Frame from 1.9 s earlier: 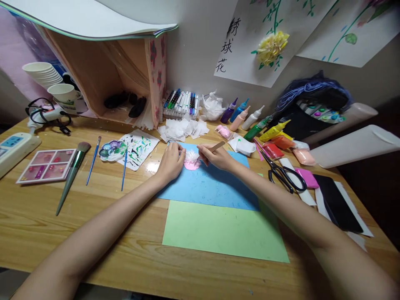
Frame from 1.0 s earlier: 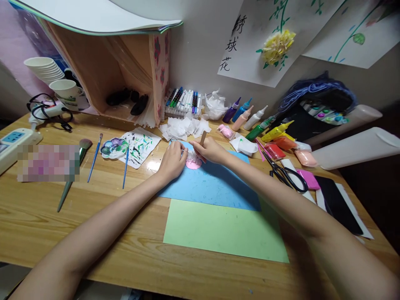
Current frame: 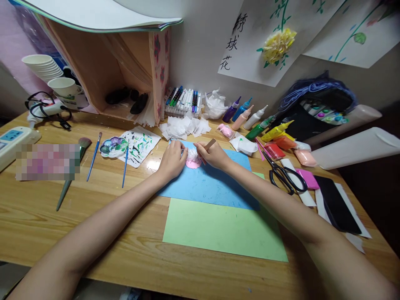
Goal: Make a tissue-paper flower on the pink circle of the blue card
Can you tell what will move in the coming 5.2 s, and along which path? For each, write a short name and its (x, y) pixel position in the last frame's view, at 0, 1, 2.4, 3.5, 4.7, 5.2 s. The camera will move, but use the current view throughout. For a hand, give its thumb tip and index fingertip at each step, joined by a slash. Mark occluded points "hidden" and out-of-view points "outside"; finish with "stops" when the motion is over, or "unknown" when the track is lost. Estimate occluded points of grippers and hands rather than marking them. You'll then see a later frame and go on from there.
peach-colored tweezers: (207, 148) (225, 158) (212, 166) (205, 154) (195, 144) (211, 161)
small white tissue piece: hidden (159, 133) (183, 156) (186, 160) stops
left hand: (187, 149)/(185, 151) (164, 134)/(159, 136) (183, 145)/(178, 149) (170, 144)/(169, 147) stops
right hand: (193, 144)/(200, 157) (221, 147)/(216, 163) (200, 159)/(201, 170) (192, 148)/(196, 163) (182, 142)/(191, 157) (199, 155)/(200, 168)

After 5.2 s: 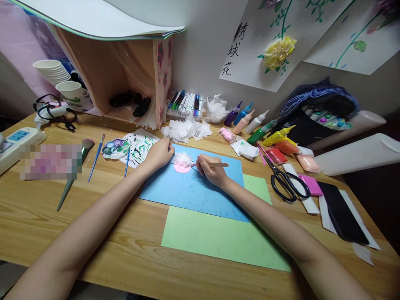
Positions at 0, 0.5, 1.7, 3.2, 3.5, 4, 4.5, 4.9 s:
peach-colored tweezers: (212, 165) (209, 167) (233, 159) (243, 181) (245, 187) (240, 182) (234, 152) (234, 152)
left hand: (172, 147)/(171, 149) (172, 147)/(171, 149) (176, 147)/(175, 150) (171, 116)/(172, 115) (172, 118)/(172, 116) (178, 134)/(175, 129) (172, 142)/(173, 140) (173, 140)/(173, 140)
right hand: (200, 158)/(200, 172) (196, 161)/(197, 171) (230, 147)/(226, 162) (238, 167)/(228, 175) (237, 172)/(228, 182) (230, 166)/(221, 176) (234, 143)/(226, 152) (233, 142)/(225, 152)

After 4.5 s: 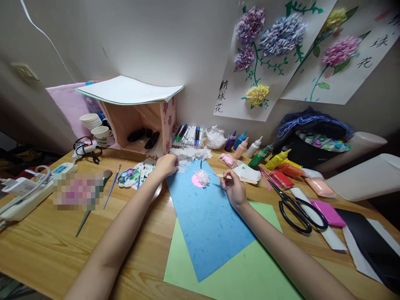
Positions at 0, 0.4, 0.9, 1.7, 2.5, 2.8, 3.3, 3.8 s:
small white tissue piece: (181, 167) (182, 166) (210, 205) (216, 183) (213, 183) stops
left hand: (177, 169)/(178, 167) (178, 168)/(178, 168) (208, 198)/(211, 200) (211, 183)/(211, 186) (197, 170)/(198, 170) stops
right hand: (232, 170)/(226, 178) (231, 169)/(225, 178) (226, 172)/(220, 185) (229, 172)/(221, 183) (222, 174)/(216, 183) (219, 174)/(215, 184) (223, 169)/(219, 182) (221, 170)/(218, 183)

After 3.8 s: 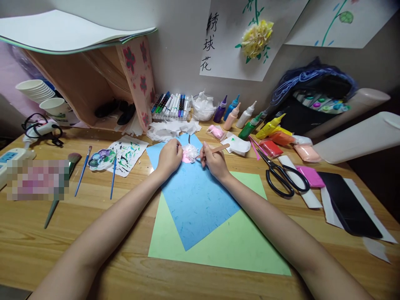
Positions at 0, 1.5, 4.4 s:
left hand: (179, 147)/(182, 148) (179, 148)/(182, 148) outside
right hand: (205, 143)/(202, 158) (202, 145)/(202, 161) (211, 146)/(214, 163)

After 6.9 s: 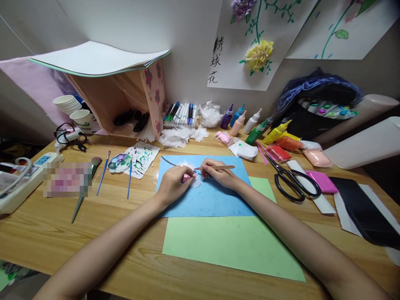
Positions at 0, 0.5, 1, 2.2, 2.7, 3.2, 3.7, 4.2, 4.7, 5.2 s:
peach-colored tweezers: (215, 167) (216, 174) (228, 157) (215, 173) (211, 171) (224, 166) (215, 168) (214, 161) (212, 162) (213, 160)
small white tissue piece: (196, 181) (197, 181) (197, 178) (196, 174) (195, 173) stops
small white tissue piece: hidden (199, 179) (214, 156) (217, 152) stops
left hand: (194, 178)/(193, 177) (198, 177)/(194, 174) (197, 182)/(195, 174) (194, 167)/(195, 166) stops
right hand: (202, 166)/(203, 174) (202, 174)/(204, 174) (215, 155)/(220, 154) (203, 175)/(205, 173) (199, 172)/(201, 170) (217, 157)/(208, 173) (204, 163)/(201, 175) (205, 154)/(202, 170) (202, 156)/(201, 171) (204, 153)/(202, 170)

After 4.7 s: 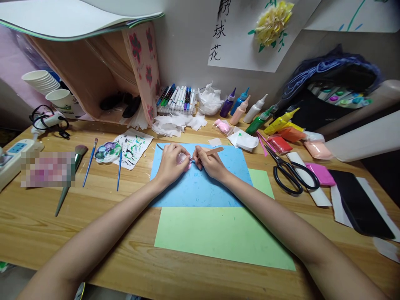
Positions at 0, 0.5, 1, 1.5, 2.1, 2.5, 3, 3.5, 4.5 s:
peach-colored tweezers: (208, 153) (210, 150) (209, 154) (214, 151) (226, 140) (220, 150) (197, 184) (198, 176) (196, 179)
small white tissue piece: (215, 142) (215, 142) (215, 142) (215, 142) (214, 141) (213, 143) (182, 171) (180, 173) (177, 167)
left hand: (189, 156)/(189, 156) (189, 156)/(189, 157) (188, 157)/(189, 157) (179, 149)/(185, 144) (168, 152)/(177, 140) (166, 151)/(172, 142) (182, 169)/(182, 175) (177, 172)/(177, 176) (172, 162)/(172, 164)
right hand: (197, 146)/(197, 162) (200, 143)/(197, 161) (198, 145)/(198, 163) (208, 139)/(205, 159) (217, 135)/(217, 138) (215, 145)/(214, 145) (186, 176)/(185, 178) (184, 174)/(187, 169) (185, 172)/(180, 174)

